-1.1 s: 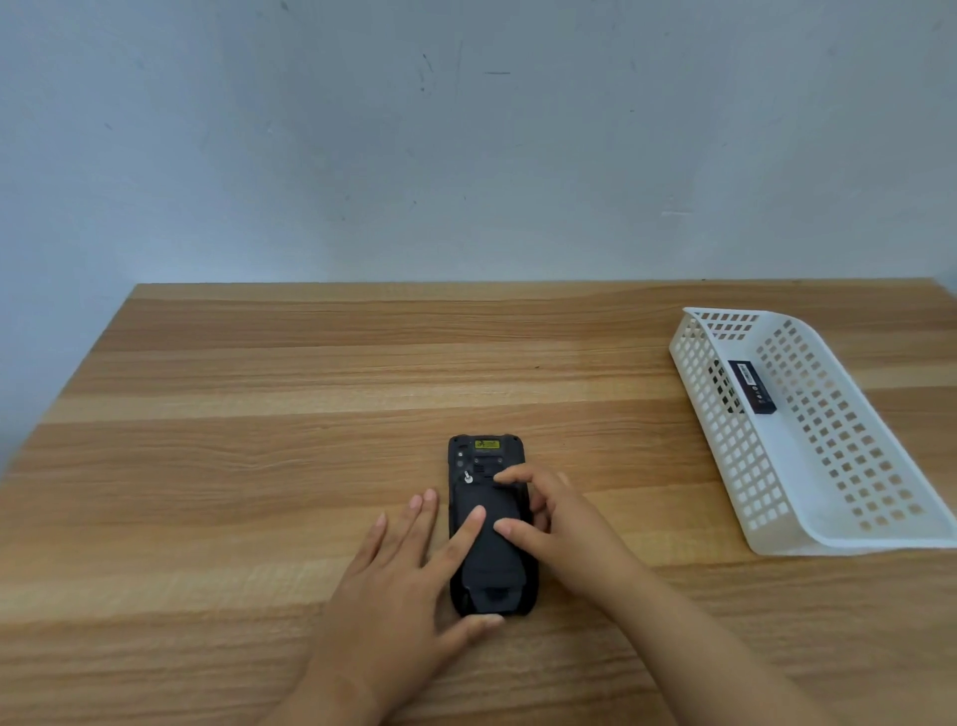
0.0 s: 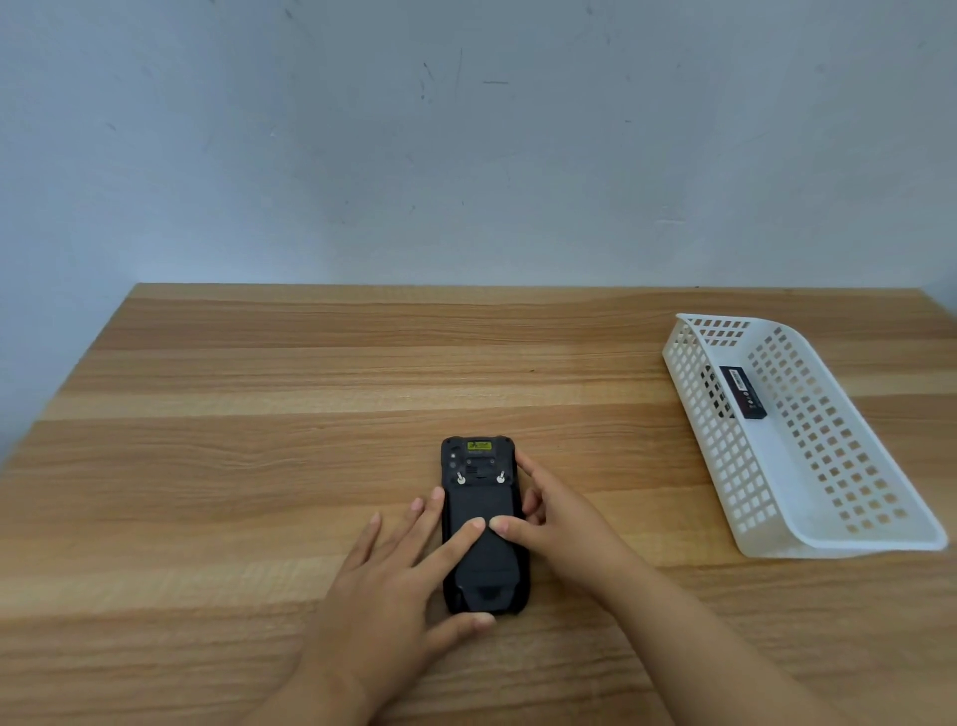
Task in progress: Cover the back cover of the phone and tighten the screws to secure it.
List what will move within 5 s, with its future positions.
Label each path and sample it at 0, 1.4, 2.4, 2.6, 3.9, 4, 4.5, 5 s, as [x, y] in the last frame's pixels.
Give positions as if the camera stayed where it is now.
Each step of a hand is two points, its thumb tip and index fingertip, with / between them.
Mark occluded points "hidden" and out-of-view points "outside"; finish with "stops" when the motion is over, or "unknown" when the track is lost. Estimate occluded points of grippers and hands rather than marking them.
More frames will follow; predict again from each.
left hand: [489, 601]/[474, 518] [489, 597]/[474, 505] [489, 601]/[472, 518] [489, 599]/[472, 505] [484, 588]/[464, 538] [484, 588]/[462, 539] [483, 592]/[461, 539] [491, 604]/[466, 520]
right hand: [486, 513]/[503, 432] [483, 513]/[490, 451] [479, 512]/[500, 466] [461, 498]/[477, 447] [440, 484]/[451, 467] [440, 483]/[451, 465] [445, 490]/[447, 458] [438, 491]/[445, 461]

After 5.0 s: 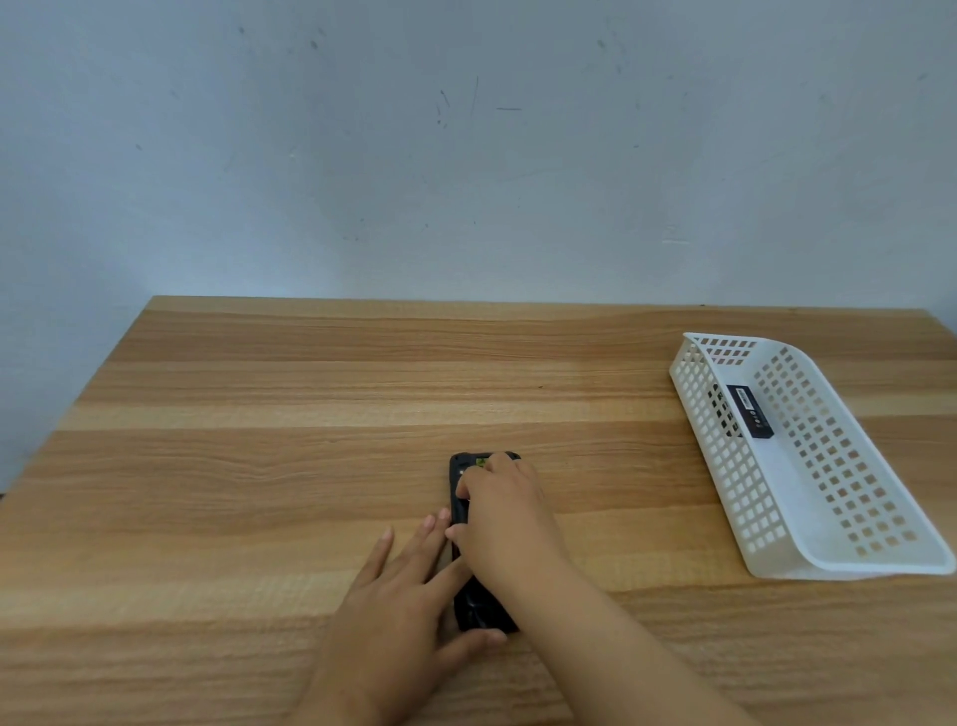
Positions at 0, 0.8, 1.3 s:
right hand: [449, 507]/[456, 477] [533, 527]/[534, 480] [528, 550]/[530, 498]

